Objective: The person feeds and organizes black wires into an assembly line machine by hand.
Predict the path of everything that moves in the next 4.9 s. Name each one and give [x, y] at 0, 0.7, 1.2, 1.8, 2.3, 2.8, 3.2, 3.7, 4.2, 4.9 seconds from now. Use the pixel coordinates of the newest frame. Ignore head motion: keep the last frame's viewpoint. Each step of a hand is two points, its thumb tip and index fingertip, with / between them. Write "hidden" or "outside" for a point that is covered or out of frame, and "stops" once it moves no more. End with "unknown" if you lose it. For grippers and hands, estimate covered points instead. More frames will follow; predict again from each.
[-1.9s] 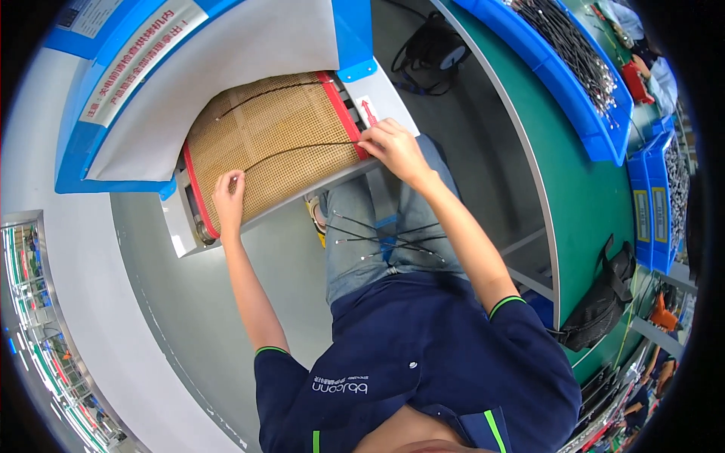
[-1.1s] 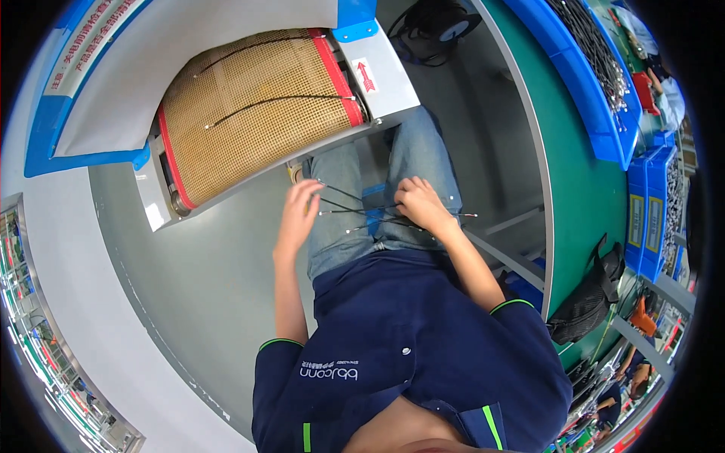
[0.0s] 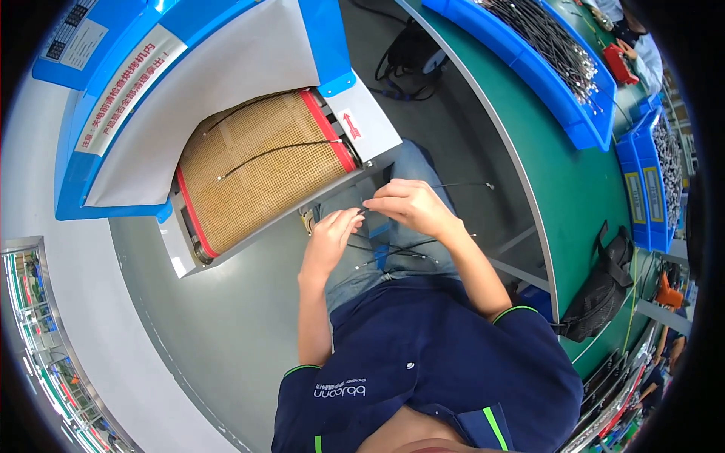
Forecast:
black wire with metal ends: [419, 189] [404, 194] [394, 194] [368, 189] [364, 191] [356, 198] [351, 202] [350, 210] [349, 214] [337, 213]
left hand: [357, 219]/[358, 210] [352, 214]/[350, 205] [342, 212]/[340, 208] [307, 215]/[304, 211] [298, 223]/[295, 219] [290, 230]/[288, 226] [287, 234]/[284, 230] [287, 238]/[285, 234] [285, 237]/[284, 235] [276, 236]/[274, 233]
right hand: [379, 210]/[369, 202] [365, 210]/[362, 203] [370, 208]/[367, 201] [428, 176]/[427, 171] [430, 174]/[429, 168] [423, 180]/[423, 173] [419, 183]/[419, 178] [418, 189]/[417, 184] [414, 197]/[415, 192] [400, 197]/[401, 195]

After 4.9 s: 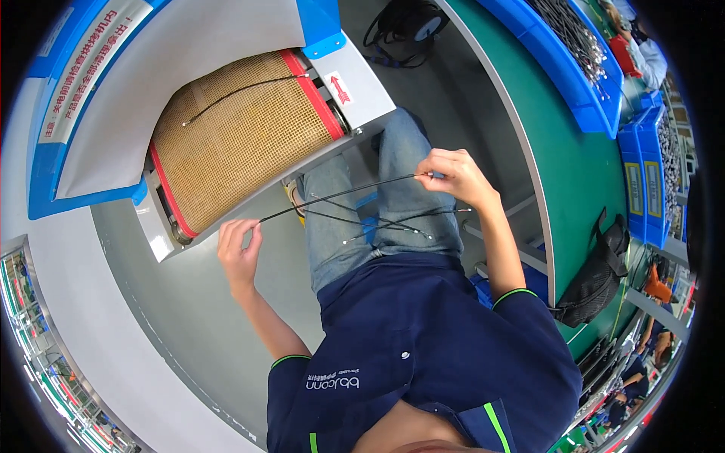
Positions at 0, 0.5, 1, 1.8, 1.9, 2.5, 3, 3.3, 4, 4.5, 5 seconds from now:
black wire with metal ends: [336, 195] [239, 153] [256, 111] stops
black wire with metal ends: [372, 216] [372, 216] [372, 216] [364, 196] [365, 194] [393, 188] [388, 191] [384, 194] [388, 193] [350, 181] [350, 181]
left hand: [255, 225]/[252, 221] [186, 180]/[183, 178] [244, 208]/[242, 199] [304, 211]/[302, 199] [307, 215]/[305, 207] [339, 221]/[338, 214] [338, 218]/[333, 210] [335, 211]/[332, 203] [335, 212]/[332, 208] [288, 213]/[283, 209] [288, 214]/[284, 210]
right hand: [419, 175]/[421, 172] [313, 132]/[315, 125] [364, 199]/[366, 194] [370, 199]/[367, 194] [377, 196]/[371, 188] [348, 216]/[346, 210] [347, 215]/[344, 209] [345, 212]/[344, 204] [358, 206]/[357, 200] [419, 173]/[419, 165] [412, 174]/[415, 167]

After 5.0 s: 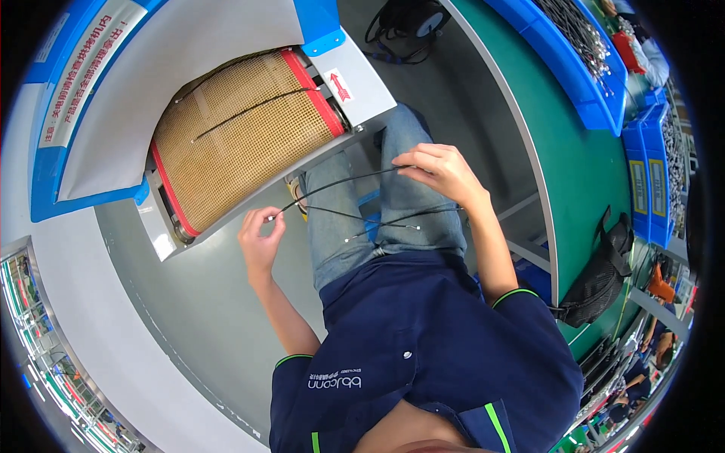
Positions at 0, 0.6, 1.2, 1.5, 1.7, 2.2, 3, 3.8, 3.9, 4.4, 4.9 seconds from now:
black wire with metal ends: [346, 179] [331, 174] [327, 187] [317, 192] [303, 193] [216, 155] [232, 128] stops
black wire with metal ends: [358, 219] [358, 219] [358, 219] [358, 219] [358, 219] [358, 219] [346, 200] [389, 193] [390, 193] [388, 192] [348, 184]
left hand: [280, 214]/[275, 210] [266, 216]/[262, 213] [260, 222]/[255, 219] [253, 221]/[248, 219] [244, 221]/[239, 217] [177, 178]/[172, 172] [284, 216]/[286, 212] [326, 217]/[322, 210] [328, 218]/[324, 211] [325, 215]/[324, 210] [287, 213]/[284, 210]
right hand: [405, 172]/[407, 165] [404, 157]/[404, 151] [401, 170]/[405, 165] [396, 176]/[397, 172] [385, 177]/[384, 173] [295, 129]/[292, 123] [348, 201]/[343, 196] [339, 215]/[335, 209] [340, 214]/[336, 208] [345, 210]/[344, 203] [391, 181]/[390, 173]

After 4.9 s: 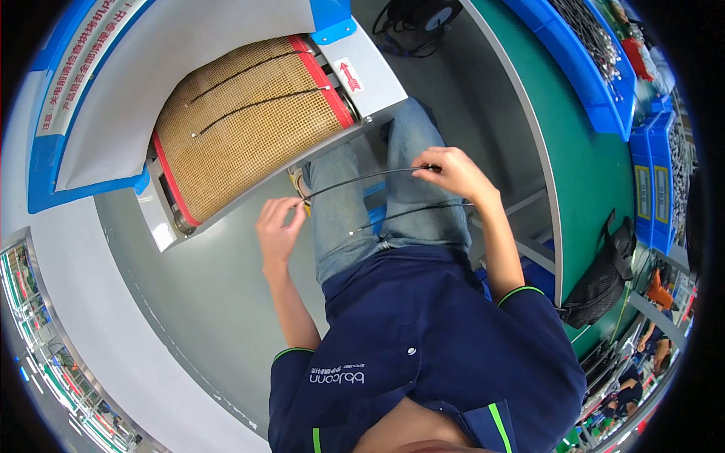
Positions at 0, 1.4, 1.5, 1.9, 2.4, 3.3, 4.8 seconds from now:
black wire with metal ends: [365, 176] [347, 180] [346, 183] [342, 185] [265, 126] [257, 96] [257, 96]
black wire with metal ends: [412, 211] [412, 211] [412, 211] [412, 211] [412, 211] [399, 215] [420, 170]
left hand: [302, 204]/[300, 200] [276, 217]/[273, 213] [275, 218]/[272, 215] [270, 220]/[266, 217] [187, 174]/[182, 171] [357, 246]/[356, 236] [369, 198]/[365, 190]
right hand: [416, 174]/[415, 166] [420, 164]/[421, 160] [419, 169]/[420, 166] [414, 173]/[414, 168] [330, 119]/[333, 110] [398, 222]/[397, 214] [387, 193]/[381, 185]

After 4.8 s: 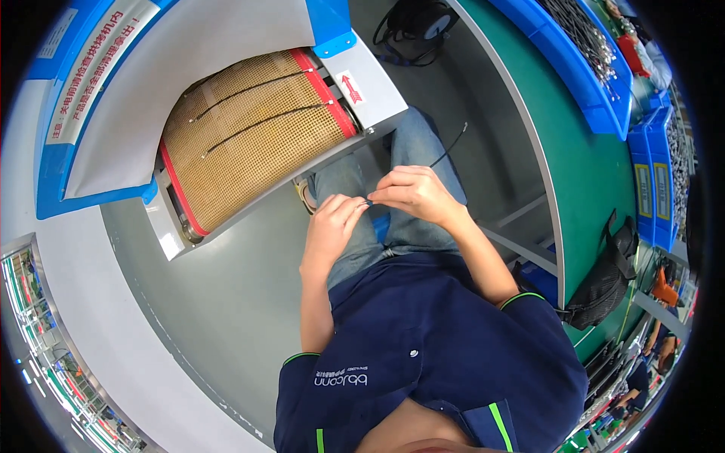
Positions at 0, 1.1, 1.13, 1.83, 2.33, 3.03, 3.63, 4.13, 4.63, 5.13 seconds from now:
black wire with metal ends: [417, 178] [404, 185] [404, 184] [364, 169] [361, 172] [269, 136] [286, 109] stops
left hand: [365, 207]/[361, 199] [358, 201]/[356, 198] [358, 202]/[356, 198] [299, 204]/[296, 199] [295, 208]/[292, 204] [185, 184]/[183, 183] [276, 269]/[283, 255] [445, 243]/[452, 238] [475, 198]/[480, 193] [493, 157]/[497, 152]
right hand: [381, 202]/[374, 195] [390, 195]/[386, 186] [391, 195]/[387, 186] [445, 161]/[444, 155] [444, 163]/[445, 159] [340, 123]/[343, 113] unknown

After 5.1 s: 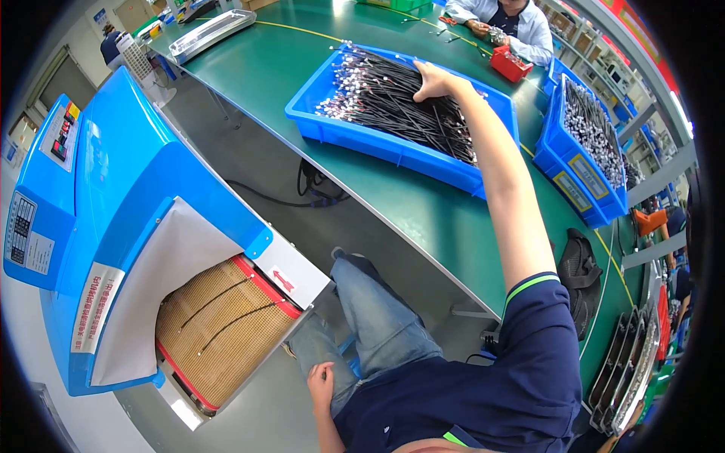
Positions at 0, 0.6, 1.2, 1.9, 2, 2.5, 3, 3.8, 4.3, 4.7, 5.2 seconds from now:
bundle of black wires: [417, 84] [463, 121] [604, 119] [672, 168] hidden hidden [572, 313] [547, 285] [559, 300] [548, 345] [448, 334]
left hand: [328, 369]/[331, 364] [333, 421]/[336, 417] [339, 440]/[342, 436] [349, 439]/[352, 436] [350, 441]/[352, 438] [344, 452]/[346, 449] [334, 444]/[336, 441] [332, 433]/[334, 430] [325, 435]/[327, 432] [325, 429]/[328, 426] [329, 425]/[331, 422]
right hand: [414, 103]/[411, 64] [457, 123]/[459, 107] [592, 111]/[593, 98] [680, 147]/[677, 141] unknown

